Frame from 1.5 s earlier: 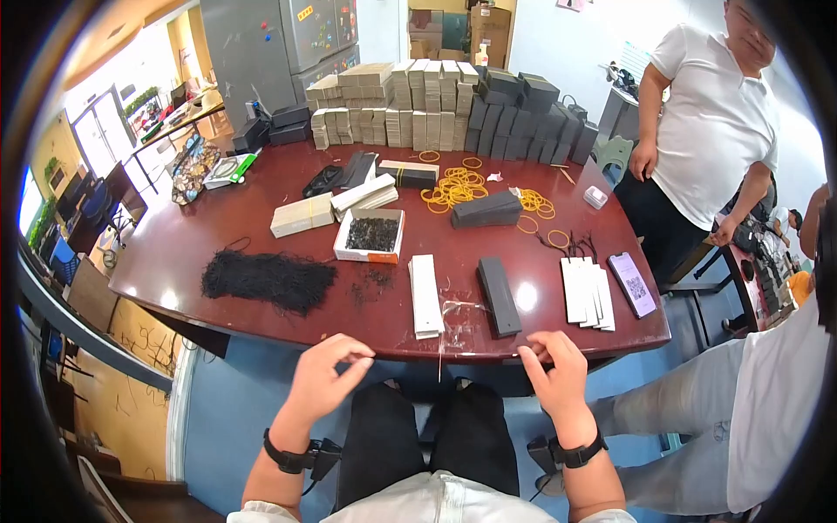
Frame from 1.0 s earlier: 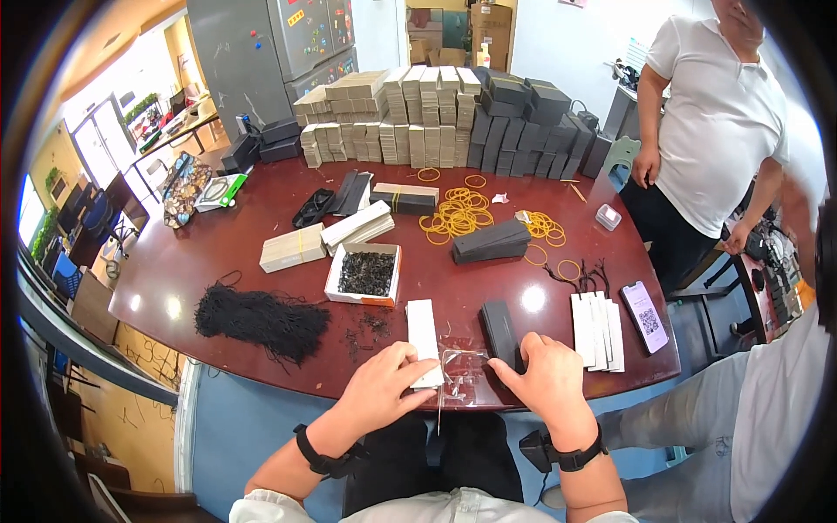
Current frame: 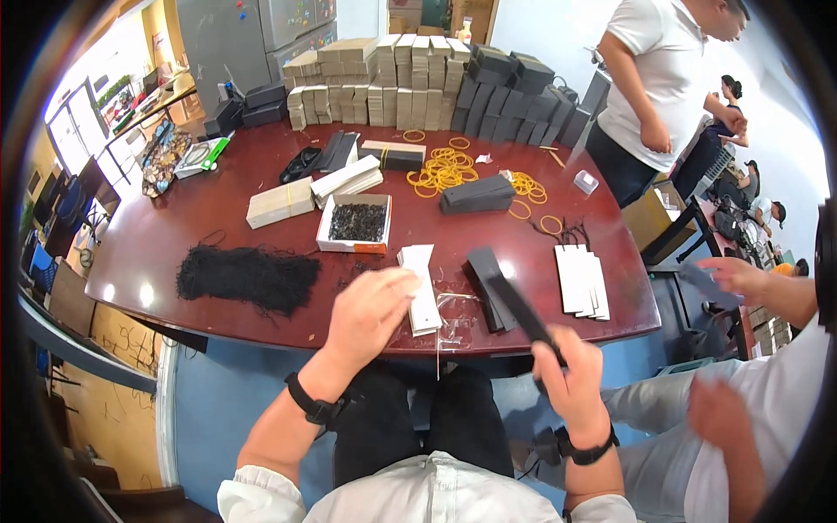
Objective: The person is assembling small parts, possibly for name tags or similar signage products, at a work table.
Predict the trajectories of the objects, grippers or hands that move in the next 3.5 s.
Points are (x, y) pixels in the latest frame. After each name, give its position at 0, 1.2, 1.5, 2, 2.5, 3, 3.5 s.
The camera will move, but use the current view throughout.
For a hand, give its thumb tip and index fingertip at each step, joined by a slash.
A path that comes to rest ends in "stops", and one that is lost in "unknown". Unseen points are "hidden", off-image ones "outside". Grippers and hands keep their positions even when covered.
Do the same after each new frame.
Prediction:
white paper tag: (415, 267) (409, 406) (417, 404) (414, 404) (444, 376) (433, 367) (433, 367)
black paper tag: (518, 309) (432, 397) (437, 390) (443, 394) (467, 370) hidden hidden
left hand: (411, 298)/(418, 280) (410, 402)/(415, 390) (418, 402)/(422, 391) (414, 403)/(418, 394) (442, 383)/(446, 371) (434, 343)/(440, 309) (446, 332)/(447, 308)
right hand: (532, 350)/(539, 343) (435, 384)/(444, 379) (436, 384)/(442, 381) (447, 380)/(448, 374) (451, 364)/(457, 360) (508, 297)/(523, 275) (486, 305)/(505, 275)

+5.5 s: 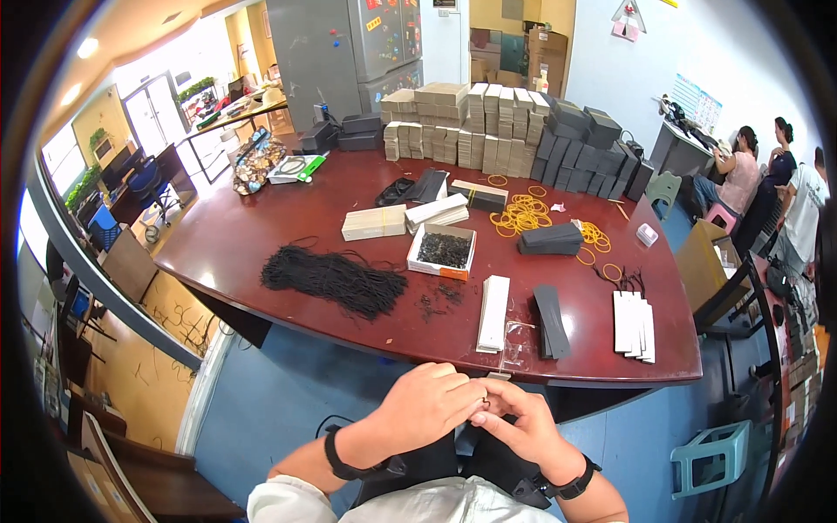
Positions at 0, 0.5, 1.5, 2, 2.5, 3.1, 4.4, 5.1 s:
black string: (485, 401) (461, 409) (494, 399) (491, 408) (496, 405) (492, 418) (489, 428) hidden
left hand: (476, 407)/(473, 400) (412, 406)/(411, 412) (465, 401)/(474, 394) (474, 409)/(478, 385) (487, 406)/(493, 405) (482, 420)/(492, 419) (486, 429)/(488, 424) (447, 341)/(448, 324)
right hand: (477, 417)/(476, 385) (521, 416)/(513, 417) (508, 403)/(504, 396) (506, 409)/(499, 412) (498, 412)/(494, 415) (488, 424)/(493, 427) (494, 431)/(487, 428) (486, 425)/(479, 422)

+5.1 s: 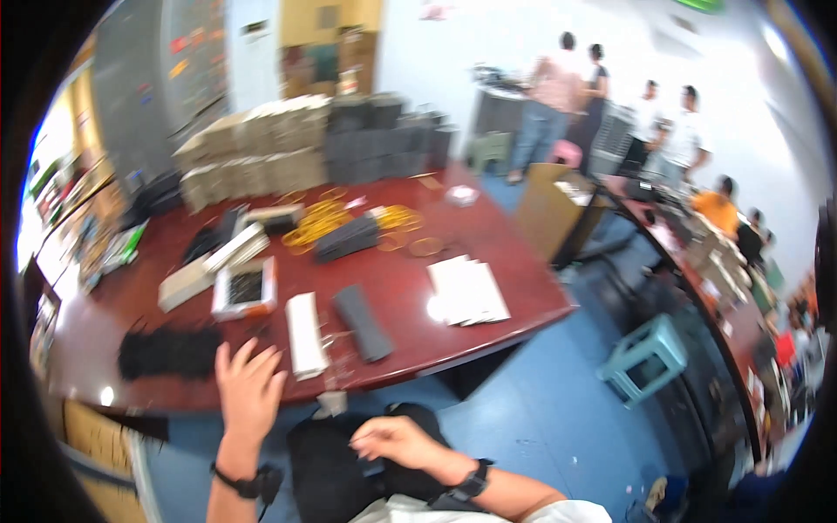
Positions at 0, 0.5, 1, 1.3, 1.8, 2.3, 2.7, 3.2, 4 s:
black string: hidden hidden hidden hidden hidden (346, 422) (353, 424) (363, 427) (361, 434)
left hand: (280, 376)/(274, 360) (268, 364)/(263, 359) (260, 360)/(262, 357) (244, 353)/(250, 343) (341, 424)/(337, 418) (343, 433)/(334, 431) (360, 439)/(355, 438) (358, 432)/(350, 430) (356, 434)/(349, 431)
right hand: (360, 442)/(353, 442) (356, 443)/(349, 442) (349, 437)/(348, 439) (347, 432)/(346, 435) (348, 417)/(343, 419) (355, 431)/(352, 428) (369, 431)/(364, 429) (371, 432)/(370, 430) (367, 439)/(368, 438)

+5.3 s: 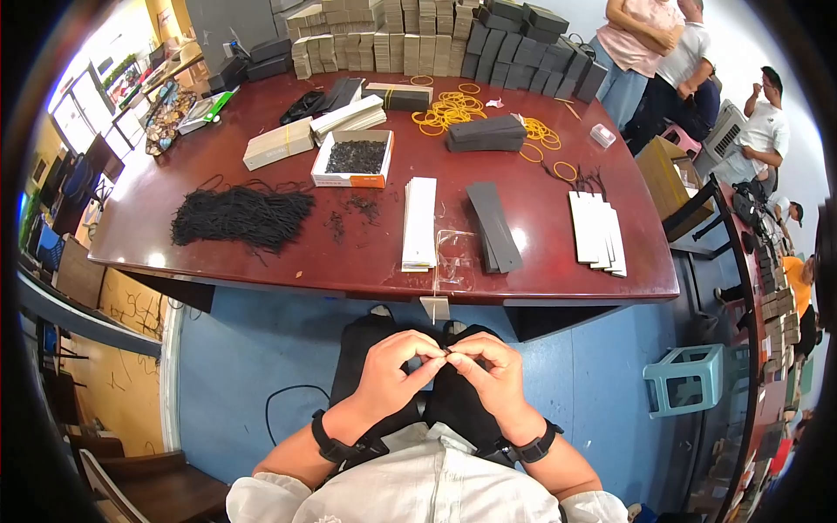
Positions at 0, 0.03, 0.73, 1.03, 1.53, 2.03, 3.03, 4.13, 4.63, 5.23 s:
black string: (446, 352) (447, 352) (441, 365) (438, 376) (439, 363) (434, 353) (437, 355) (433, 347) (429, 353) (432, 355)
left hand: (442, 362)/(437, 357) (441, 362)/(438, 357) (434, 358)/(439, 356) (433, 370)/(436, 368) (435, 371)/(440, 368) (437, 368)/(434, 361) (444, 370)/(434, 365) (447, 376)/(437, 371) (424, 362)/(424, 361) (395, 326)/(413, 334)
right hand: (449, 357)/(448, 350) (449, 358)/(449, 351) (440, 375)/(437, 372) (455, 376)/(462, 370) (452, 378)/(448, 365) (451, 374)/(452, 368) (450, 372)/(456, 366) (459, 370)/(458, 368) (464, 369)/(463, 369) (483, 370)/(476, 374)

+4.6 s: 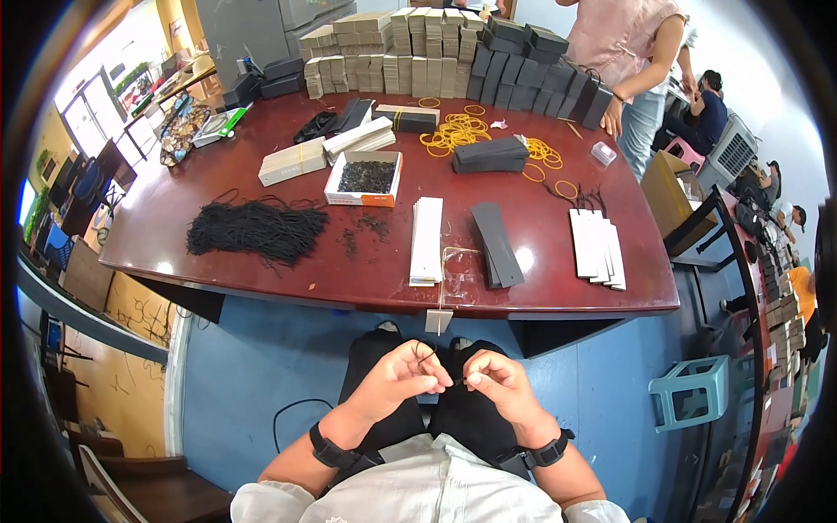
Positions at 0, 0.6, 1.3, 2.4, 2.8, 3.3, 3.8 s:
white paper tag: (438, 320) (438, 320) (438, 320) (439, 373) (442, 360) (456, 410) (465, 383)
black string: (434, 363) (436, 365) (437, 348) (440, 359) (427, 348) (448, 377) (429, 349)
left hand: (429, 372)/(429, 370) (402, 338)/(420, 345) (429, 334)/(434, 335) (433, 335)/(435, 350) (426, 344)/(447, 339) (447, 373)/(456, 374) (407, 323)/(412, 323)
right hand: (467, 379)/(467, 379) (485, 380)/(479, 384) (453, 377)/(455, 377) (473, 395)/(474, 400) (477, 371)/(470, 370) (467, 390)/(454, 361) (472, 391)/(464, 393)

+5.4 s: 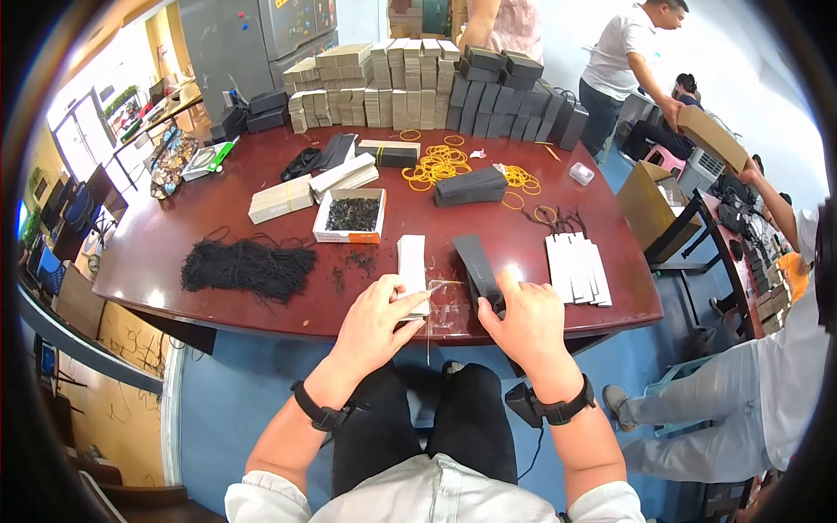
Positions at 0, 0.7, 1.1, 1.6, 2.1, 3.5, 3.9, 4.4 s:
white paper tag: (412, 272) (363, 288) (424, 430) (386, 396) (363, 404) (401, 441) (394, 424) (403, 413)
black paper tag: (477, 269) (463, 352) (447, 369) (430, 386) hidden hidden hidden hidden
black chair with chrome arms: hidden hidden hidden hidden outside (413, 517) (407, 507) (408, 502)
left hand: (420, 323)/(424, 297) (333, 303)/(332, 296) (424, 431)/(426, 422) (385, 398)/(387, 392) (360, 379)/(358, 376) (426, 427)/(425, 430) (423, 414)/(419, 418) (432, 400)/(430, 405)
right hand: (485, 302)/(505, 296) (505, 354)/(515, 355) (429, 405)/(449, 399) (435, 394)/(437, 387) (483, 352)/(484, 348) (546, 151)/(552, 158) (562, 137)/(563, 146) (572, 141)/(566, 148)

